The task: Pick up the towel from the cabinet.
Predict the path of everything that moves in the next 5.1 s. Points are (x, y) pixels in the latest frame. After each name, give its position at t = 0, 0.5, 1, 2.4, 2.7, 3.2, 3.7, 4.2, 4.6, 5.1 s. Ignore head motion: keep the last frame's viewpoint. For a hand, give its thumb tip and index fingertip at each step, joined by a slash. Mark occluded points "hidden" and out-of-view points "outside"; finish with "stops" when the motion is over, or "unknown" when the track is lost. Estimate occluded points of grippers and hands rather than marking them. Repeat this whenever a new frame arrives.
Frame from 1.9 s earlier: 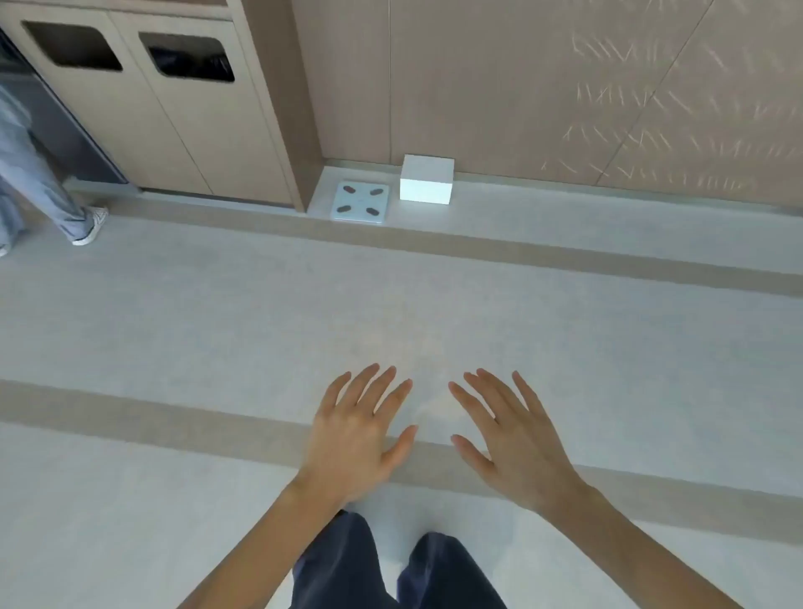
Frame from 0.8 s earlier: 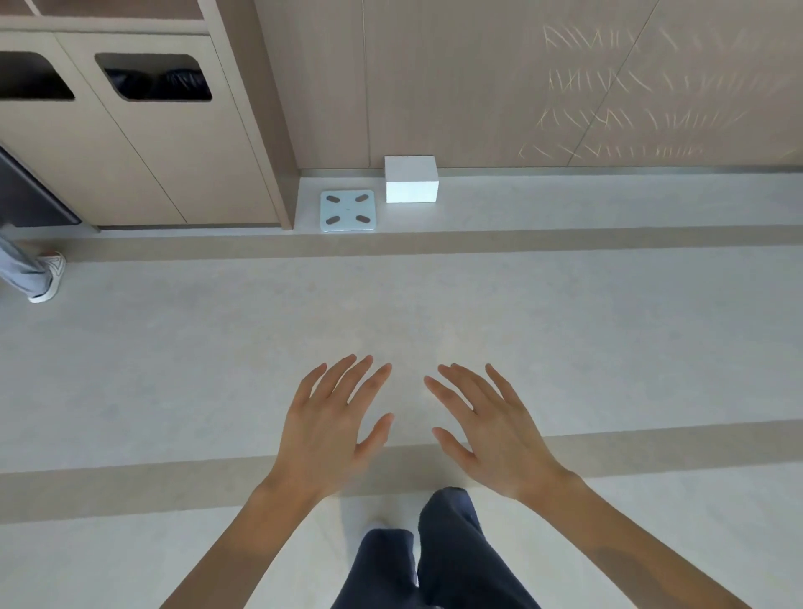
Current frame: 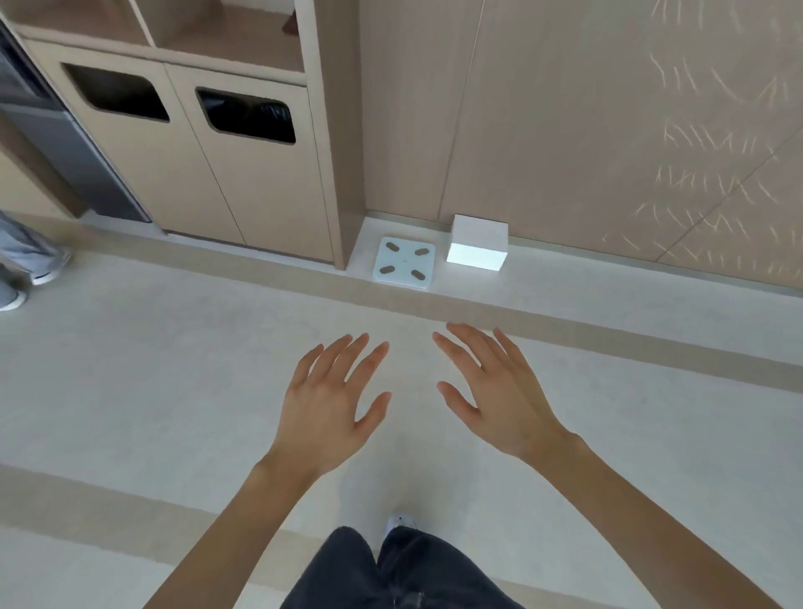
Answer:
brown towel: (291, 24) (291, 24) (291, 24) (291, 24) (291, 24) (291, 24) (291, 24) (291, 24) (302, 12) (282, 25)
left hand: (385, 388)/(379, 352) (316, 290)/(317, 278) (225, 169)/(231, 157) (202, 38)/(211, 33) (208, 34)/(218, 30) (237, 36)/(245, 26) (245, 49)/(253, 42) (241, 48)/(249, 44) (240, 52)/(247, 44) (238, 51)/(243, 40)
right hand: (442, 380)/(441, 338) (350, 287)/(356, 276) (263, 184)/(274, 163) (228, 53)/(234, 36) (228, 44)/(236, 32) (259, 43)/(266, 32) (282, 33)/(289, 23) (279, 43)/(290, 36) (287, 32)/(300, 28) (268, 52)/(278, 45)

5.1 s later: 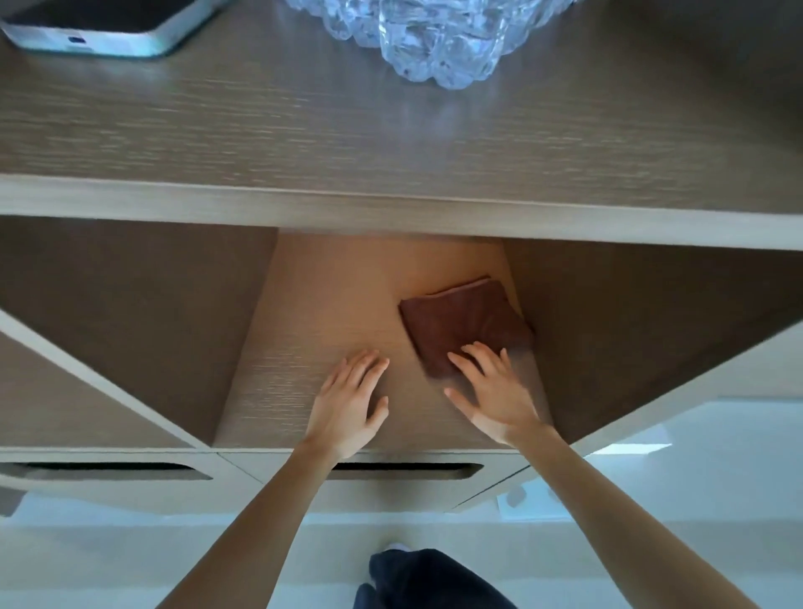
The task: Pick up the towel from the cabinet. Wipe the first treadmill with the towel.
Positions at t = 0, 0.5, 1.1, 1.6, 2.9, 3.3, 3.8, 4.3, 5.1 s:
brown towel: (462, 324) (448, 388) (455, 390) (430, 403) outside hidden hidden hidden hidden
left hand: (383, 397)/(383, 360) (383, 421)/(380, 378) (376, 406)/(389, 370) (347, 422)/(361, 388) outside outside unknown
right hand: (447, 388)/(449, 353) (451, 400)/(457, 365) (426, 398)/(432, 374) (390, 405)/(402, 383) outside unknown

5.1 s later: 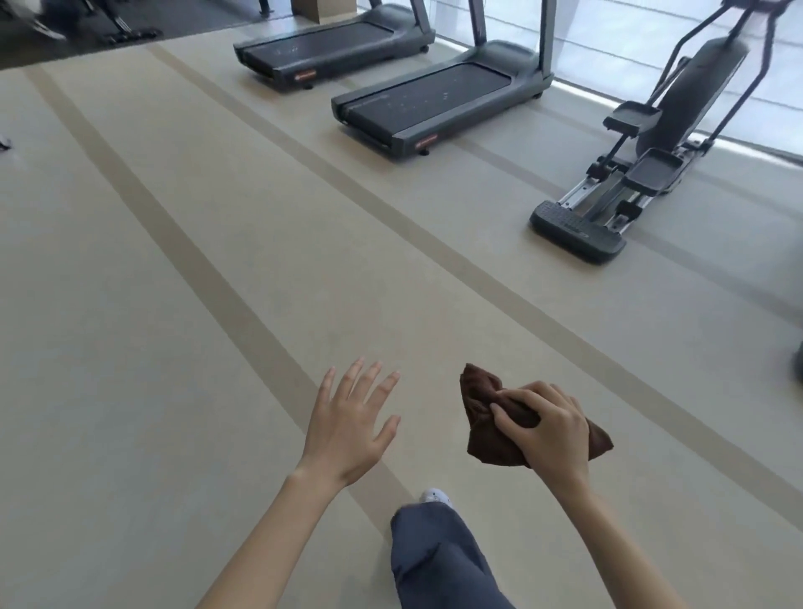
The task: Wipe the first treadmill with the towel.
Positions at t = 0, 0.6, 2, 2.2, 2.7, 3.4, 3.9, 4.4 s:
brown towel: (514, 419) (500, 226) (434, 51) (439, 57) (432, 17) (436, 7) (425, 15) (410, 34)
left hand: (395, 415)/(392, 379) (430, 230)/(425, 210) (393, 55)/(391, 49) (404, 59)/(404, 52) (397, 18)/(397, 15) (408, 13)/(405, 9) (401, 22)/(396, 20) (391, 42)/(385, 43)
right hand: (496, 410)/(499, 403) (489, 223)/(491, 216) (429, 49)/(429, 45) (433, 56)/(434, 52) (427, 16)/(428, 14) (431, 7)/(431, 5) (420, 15)/(421, 15) (405, 35)/(405, 34)

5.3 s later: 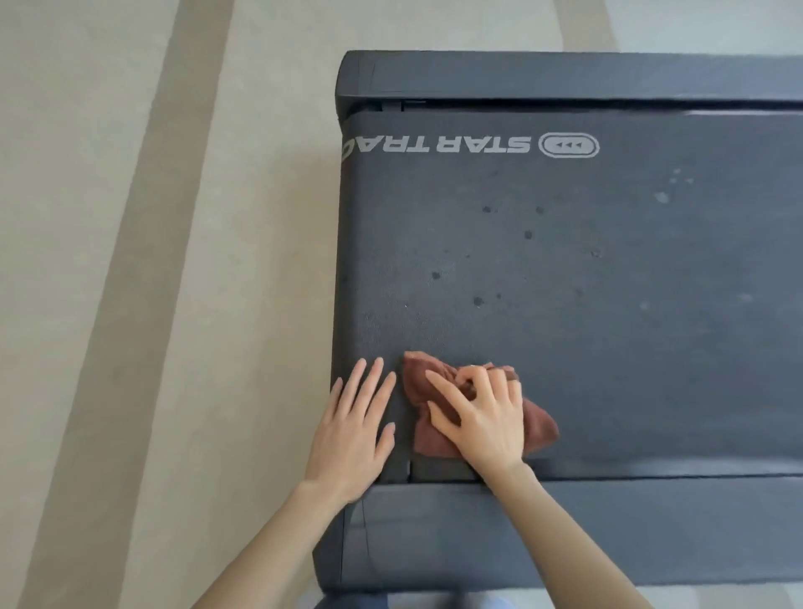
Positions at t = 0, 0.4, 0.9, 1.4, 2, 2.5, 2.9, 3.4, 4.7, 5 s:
brown towel: (467, 408) (453, 254) (443, 432) (376, 273) (395, 346) (426, 398) (490, 363) (489, 368) (575, 291) (561, 392)
left hand: (391, 422)/(390, 374) (392, 415)/(396, 368) (369, 454)/(361, 409) (370, 462)/(357, 413) (365, 458)/(342, 407) (352, 440)/(333, 401) (425, 400)/(409, 354) (427, 398)/(413, 348) (480, 372)/(474, 323) (478, 373)/(475, 323)
right hand: (436, 397)/(435, 375) (420, 248)/(435, 233) (400, 453)/(413, 414) (332, 271)/(351, 254) (356, 344)/(376, 329) (391, 396)/(405, 377) (461, 347)/(482, 338) (478, 392)/(488, 345) (548, 274)/(566, 255) (533, 375)/(554, 343)

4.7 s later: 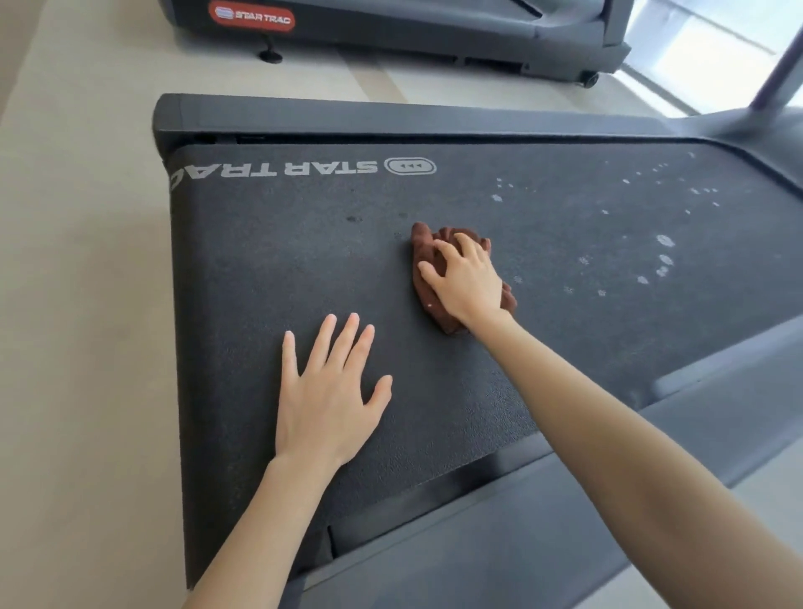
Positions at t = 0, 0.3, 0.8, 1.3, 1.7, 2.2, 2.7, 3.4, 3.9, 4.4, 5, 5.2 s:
brown towel: (454, 276) (476, 372) (482, 325) (497, 297) (555, 337) (562, 331) (631, 294) (591, 269) (644, 304) (613, 345) (676, 335) (676, 335)
left hand: (387, 373)/(365, 324) (384, 375)/(365, 323) (423, 358)/(401, 314) (428, 366)/(402, 325) (478, 371)/(447, 329) (491, 366)/(451, 323) (547, 349)/(513, 312) (543, 350)/(510, 318) (542, 354)/(512, 314) (546, 351)/(519, 301) (630, 305)/(615, 263) (626, 311)/(605, 274)
right hand: (424, 263)/(435, 247) (444, 362)/(453, 325) (447, 308)/(453, 285) (467, 297)/(465, 275) (532, 328)/(522, 308) (535, 337)/(530, 312) (602, 281)/(605, 267) (568, 248)/(568, 238) (625, 286)/(621, 271) (596, 334)/(589, 312) (657, 320)/(654, 298) (653, 319)/(653, 299)

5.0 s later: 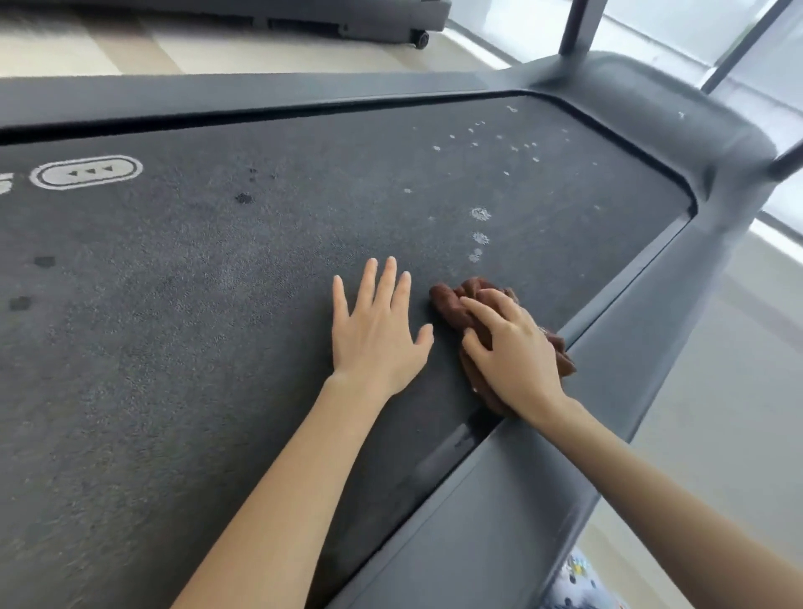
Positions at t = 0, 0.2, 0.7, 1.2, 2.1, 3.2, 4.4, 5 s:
brown towel: (491, 342) (492, 340) (459, 266) (459, 249) (527, 280) (545, 298) (538, 234) (578, 256)
left hand: (426, 319)/(403, 265) (421, 329)/(397, 280) (420, 328)/(396, 280) (425, 326)/(399, 282) (466, 286)/(439, 253) (469, 274)/(444, 239) (476, 268)/(451, 238) (539, 245)/(512, 218)
right hand: (466, 327)/(461, 298) (463, 327)/(462, 298) (429, 243)/(426, 230) (431, 236)/(424, 222) (505, 272)/(497, 257) (523, 291)/(517, 275) (524, 227)/(508, 215) (557, 246)/(546, 231)

